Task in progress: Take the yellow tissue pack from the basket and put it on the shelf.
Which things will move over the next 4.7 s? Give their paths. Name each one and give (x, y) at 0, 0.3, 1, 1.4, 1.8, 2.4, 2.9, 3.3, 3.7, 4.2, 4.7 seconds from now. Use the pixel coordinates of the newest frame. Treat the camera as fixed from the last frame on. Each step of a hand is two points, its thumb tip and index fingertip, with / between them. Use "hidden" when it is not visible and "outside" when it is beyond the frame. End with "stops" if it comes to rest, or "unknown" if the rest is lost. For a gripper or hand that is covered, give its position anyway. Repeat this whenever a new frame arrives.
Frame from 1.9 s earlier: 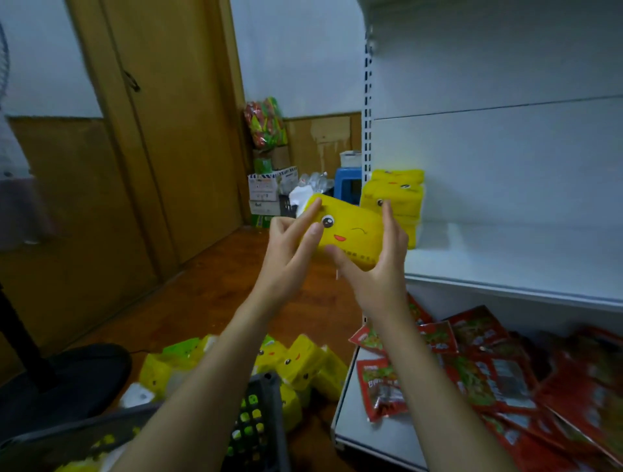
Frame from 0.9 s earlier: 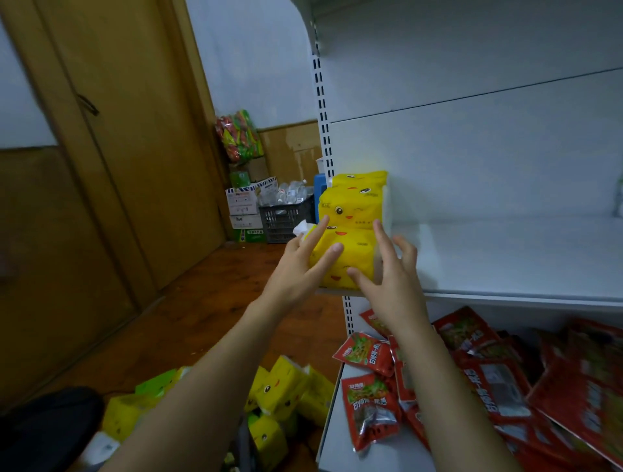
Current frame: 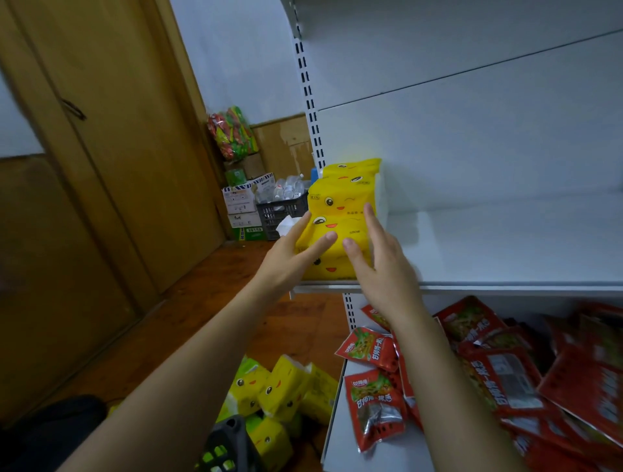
left hand: (335, 233)/(314, 206) (346, 275)/(322, 218) (342, 238)/(326, 208) (328, 237)/(321, 216) (312, 252)/(295, 213) (111, 451)/(105, 418) outside outside outside outside outside
right hand: (346, 236)/(367, 196) (347, 237)/(351, 205) (344, 244)/(366, 196) (351, 243)/(360, 209) (357, 239)/(377, 201) (155, 410)/(162, 348) outside outside outside outside outside

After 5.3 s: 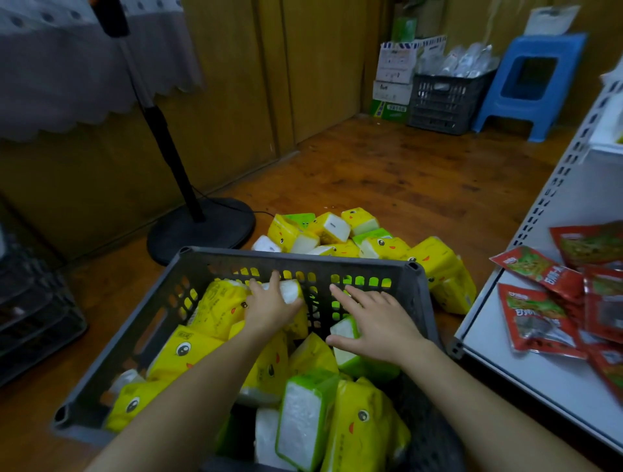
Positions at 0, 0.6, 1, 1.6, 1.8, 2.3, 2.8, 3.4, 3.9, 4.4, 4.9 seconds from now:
yellow tissue pack: (289, 305) (311, 270) (448, 154) outside outside outside outside outside outside outside outside
left hand: (300, 295)/(272, 267) (302, 256)/(289, 214) (487, 118)/(424, 61) outside outside outside outside outside outside outside outside/(598, 11)
right hand: (328, 339)/(329, 281) (321, 263)/(349, 237) (456, 151)/(536, 92) outside outside outside outside outside outside outside outside

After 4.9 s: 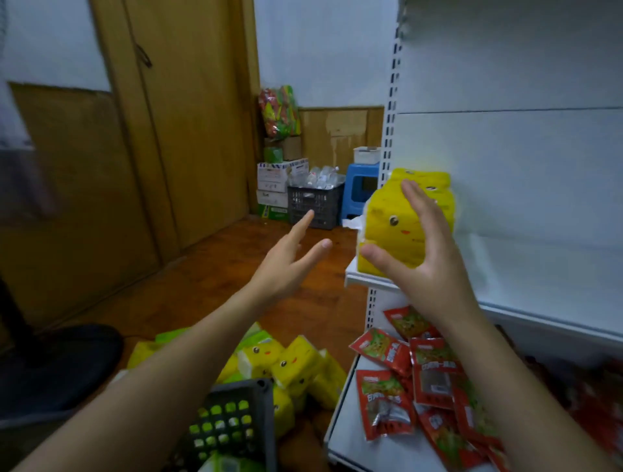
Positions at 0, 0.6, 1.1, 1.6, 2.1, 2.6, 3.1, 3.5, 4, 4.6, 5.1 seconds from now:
yellow tissue pack: hidden outside outside outside outside outside outside outside (115, 443) (414, 107) (529, 260)
left hand: (330, 238)/(313, 204) (79, 445)/(85, 412) outside outside outside outside outside outside/(150, 463) (90, 414)/(116, 382) (365, 103)/(341, 49) (535, 204)/(484, 171)
right hand: (360, 246)/(402, 175) outside/(111, 440) outside outside outside outside/(103, 462) outside/(193, 434) outside/(199, 447) (108, 467)/(164, 382) (397, 143)/(453, 72) (525, 264)/(550, 239)

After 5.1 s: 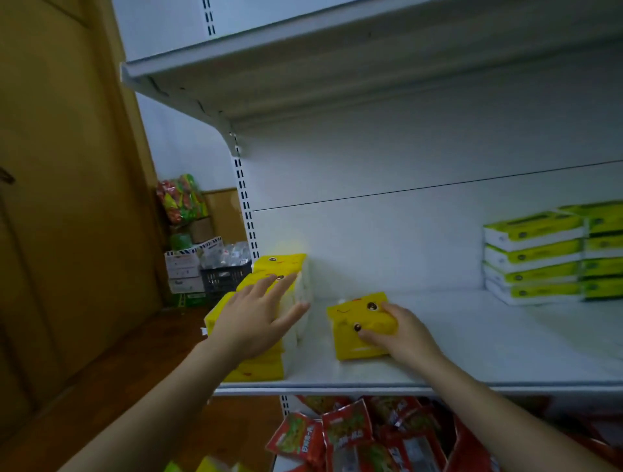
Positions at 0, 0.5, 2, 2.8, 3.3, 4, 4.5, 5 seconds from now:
yellow tissue pack: (362, 327) (337, 301) (332, 292) (331, 301) stops
left hand: (311, 303)/(298, 267) (296, 321)/(288, 279) (299, 321)/(284, 280) (49, 440)/(50, 378) outside outside outside outside
right hand: (356, 333)/(377, 302) (331, 306)/(354, 289) (336, 297)/(356, 269) (36, 424)/(82, 344) outside outside outside outside

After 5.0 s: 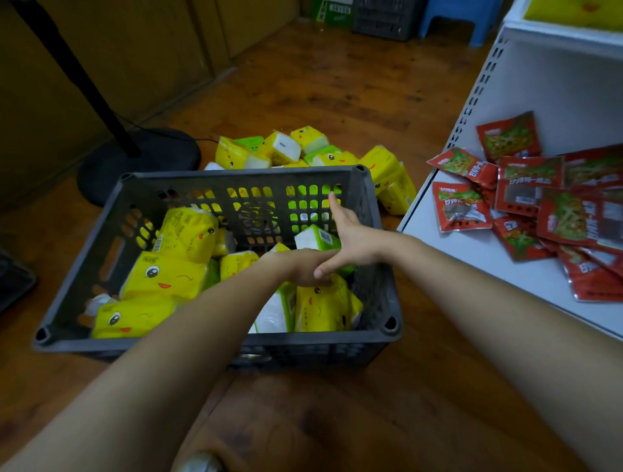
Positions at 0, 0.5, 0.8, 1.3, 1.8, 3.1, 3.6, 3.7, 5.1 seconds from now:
yellow tissue pack: (322, 304) (315, 277) (288, 206) (303, 183) (312, 154) outside outside outside outside
left hand: (331, 279)/(338, 257) (318, 248)/(326, 199) (259, 180)/(239, 147) (277, 164)/(273, 135) (291, 141)/(277, 103) outside outside outside (266, 245)/(264, 225)
right hand: (311, 273)/(331, 190) (327, 274)/(333, 176) (304, 232)/(345, 155) (311, 188)/(338, 140) (329, 155)/(353, 109) outside outside outside (275, 268)/(292, 234)

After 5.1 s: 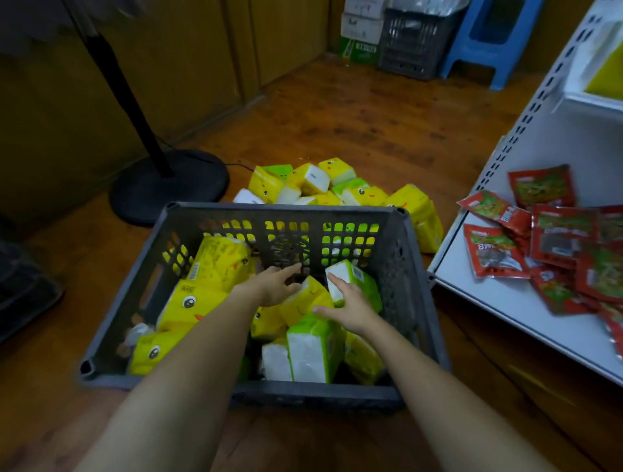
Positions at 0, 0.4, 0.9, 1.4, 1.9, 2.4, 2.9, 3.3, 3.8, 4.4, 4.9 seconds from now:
yellow tissue pack: (305, 300) (311, 302) (310, 299) (307, 272) (310, 214) outside hidden outside outside outside outside
left hand: (301, 280)/(298, 259) (313, 300)/(314, 272) (304, 279)/(312, 267) (289, 249)/(292, 231) (296, 210)/(286, 179) outside unknown
right hand: (311, 306)/(327, 271) (307, 314)/(326, 272) (309, 310)/(333, 268) (301, 291)/(336, 243) (305, 245)/(344, 186) (562, 41)/outside unknown

